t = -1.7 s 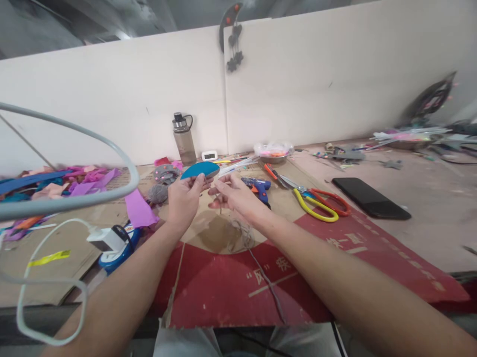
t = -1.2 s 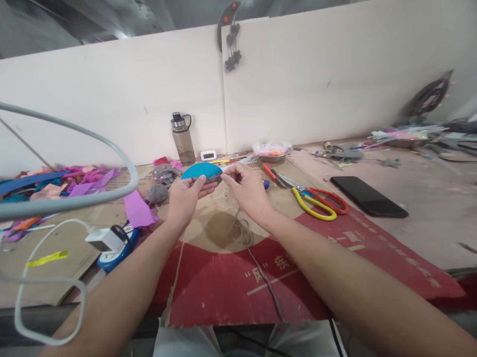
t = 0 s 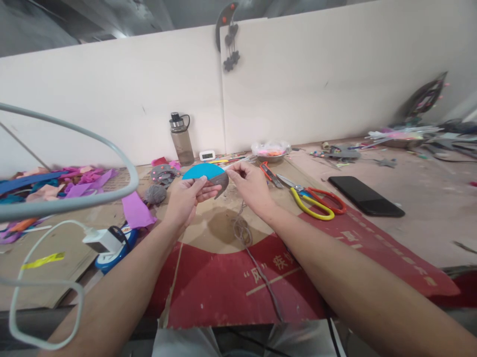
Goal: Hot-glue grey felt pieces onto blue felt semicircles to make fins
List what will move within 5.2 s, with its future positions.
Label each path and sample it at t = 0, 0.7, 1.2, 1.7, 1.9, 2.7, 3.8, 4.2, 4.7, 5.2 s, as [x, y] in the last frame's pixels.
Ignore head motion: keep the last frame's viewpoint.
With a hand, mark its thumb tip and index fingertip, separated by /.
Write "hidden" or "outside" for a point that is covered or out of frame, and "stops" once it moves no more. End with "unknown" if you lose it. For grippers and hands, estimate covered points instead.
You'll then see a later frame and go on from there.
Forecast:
blue and grey felt fin: [209, 175] [209, 176] [210, 177] [209, 176] [208, 176] [206, 176] [207, 175] [208, 175] [209, 177] [220, 178]
left hand: [209, 176]/[210, 181] [214, 181]/[213, 181] [211, 182]/[212, 184] [210, 182]/[212, 184] [210, 182]/[209, 184] [209, 182]/[203, 186] [214, 180]/[213, 183] [211, 179]/[207, 187] [213, 180]/[210, 185] [218, 179]/[222, 185]
right hand: [230, 169]/[228, 175] [227, 170]/[230, 178] [224, 173]/[229, 179] [225, 176]/[227, 178] [225, 177]/[226, 179] [221, 179]/[223, 182] [225, 177]/[231, 182] [223, 181]/[224, 184] stops

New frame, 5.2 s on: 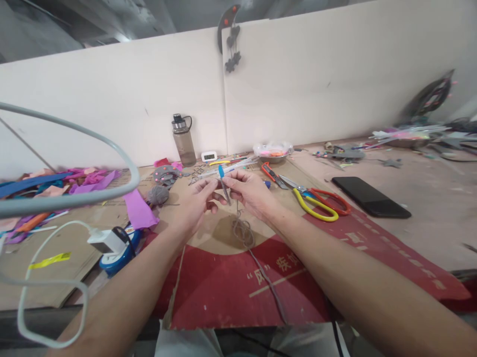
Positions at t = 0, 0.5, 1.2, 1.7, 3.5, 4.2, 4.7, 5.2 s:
blue and grey felt fin: [223, 178] [227, 173] [227, 173] [223, 172] [192, 158] [205, 162] stops
blue hot glue gun: [267, 184] [267, 184] [267, 184] [267, 184] [251, 165] [230, 171] stops
bundle of grey cord: [242, 232] [242, 232] [243, 232] [243, 232] [263, 293] stops
left hand: [221, 180]/[224, 186] [221, 184]/[226, 183] [221, 184]/[221, 182] [211, 177]/[212, 179] [184, 169]/[183, 168] [196, 174]/[196, 174] stops
right hand: [223, 180]/[225, 183] [223, 178]/[223, 183] [224, 178]/[226, 183] [222, 181]/[218, 185] [249, 177]/[247, 175] [227, 185]/[224, 181] [224, 187]/[221, 179] [226, 186]/[222, 174]

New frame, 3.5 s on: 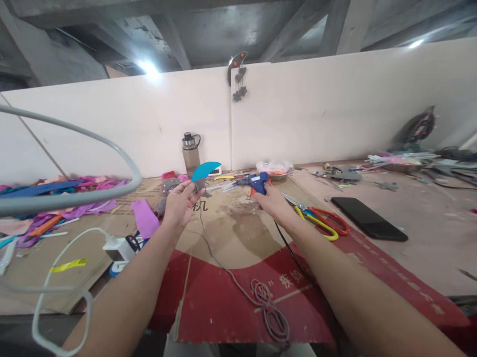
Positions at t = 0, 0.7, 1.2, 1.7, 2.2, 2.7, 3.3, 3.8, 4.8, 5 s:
blue and grey felt fin: [203, 174] [215, 178] [216, 180] [216, 179] [215, 178] [213, 178] [211, 177] [210, 176] [214, 189] [217, 188]
blue hot glue gun: [256, 182] [238, 187] [236, 190] [236, 189] [237, 188] [240, 186] [241, 184] [243, 183] [257, 205] [257, 205]
left hand: [196, 183]/[195, 183] [207, 188]/[206, 189] [209, 189]/[208, 189] [208, 188]/[207, 189] [208, 188]/[206, 189] [206, 187]/[205, 188] [205, 186]/[204, 187] [203, 185]/[202, 186] [214, 197]/[215, 189] [215, 198]/[217, 190]
right hand: [254, 193]/[253, 191] [236, 200]/[232, 197] [233, 202]/[229, 195] [234, 202]/[230, 190] [235, 201]/[232, 195] [238, 199]/[234, 192] [240, 198]/[236, 188] [241, 196]/[238, 190] [226, 206]/[225, 194] [217, 209]/[217, 200]

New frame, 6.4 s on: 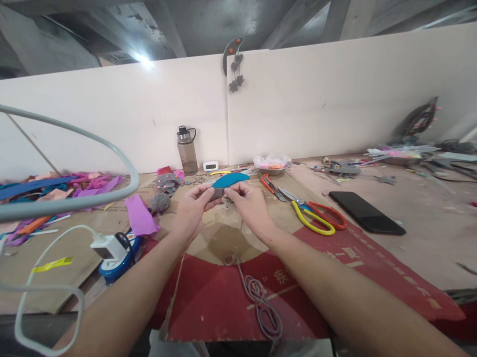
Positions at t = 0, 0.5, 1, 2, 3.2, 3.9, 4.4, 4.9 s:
blue and grey felt fin: [227, 182] [224, 182] [225, 181] [222, 188] [218, 187] [218, 186] [216, 193] [220, 188]
right hand: [228, 188]/[229, 196] [232, 186]/[231, 192] [230, 186]/[229, 194] [226, 193]/[223, 197] [234, 191]/[233, 180] [228, 192]/[230, 194] [223, 199]/[229, 206] [232, 190]/[232, 192]

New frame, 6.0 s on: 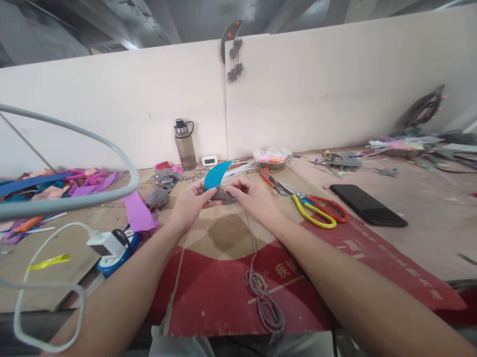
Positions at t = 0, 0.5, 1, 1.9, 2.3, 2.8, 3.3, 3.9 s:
blue and grey felt fin: [215, 179] [207, 175] [198, 170] [189, 166] [189, 166] [189, 166] [188, 165] [205, 174]
blue hot glue gun: hidden [236, 193] [236, 188] [235, 173] [234, 174] [235, 173] [242, 166] [243, 188]
left hand: [219, 189]/[219, 186] [211, 184]/[212, 182] [205, 179]/[207, 177] [195, 175]/[196, 171] [195, 176]/[193, 174] [196, 176]/[194, 176] [194, 174]/[195, 171] [208, 181]/[208, 179]
right hand: [228, 188]/[226, 192] [239, 191]/[243, 199] unknown

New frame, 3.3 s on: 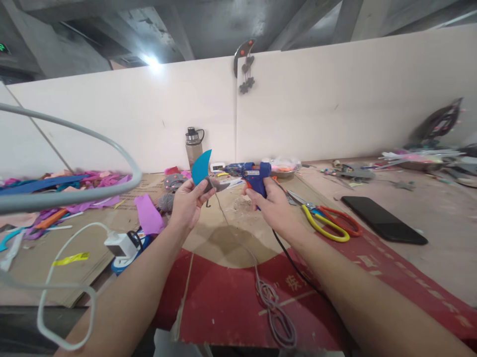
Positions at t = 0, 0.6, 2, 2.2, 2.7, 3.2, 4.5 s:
blue and grey felt fin: [201, 172] [217, 180] [232, 188] [232, 188] [230, 191] [230, 190] [210, 181]
blue hot glue gun: [254, 175] [254, 196] hidden hidden hidden hidden [265, 196]
left hand: [207, 180]/[207, 177] [221, 187]/[220, 186] [232, 196]/[236, 195] [233, 198]/[236, 196] [236, 198]/[233, 199] [235, 199]/[231, 197] [215, 185]/[209, 188]
right hand: [249, 188]/[248, 181] [252, 188]/[260, 194] [237, 191]/[237, 199] [235, 193]/[236, 198] [238, 193]/[237, 196] [238, 193]/[239, 197] [236, 201]/[234, 207]

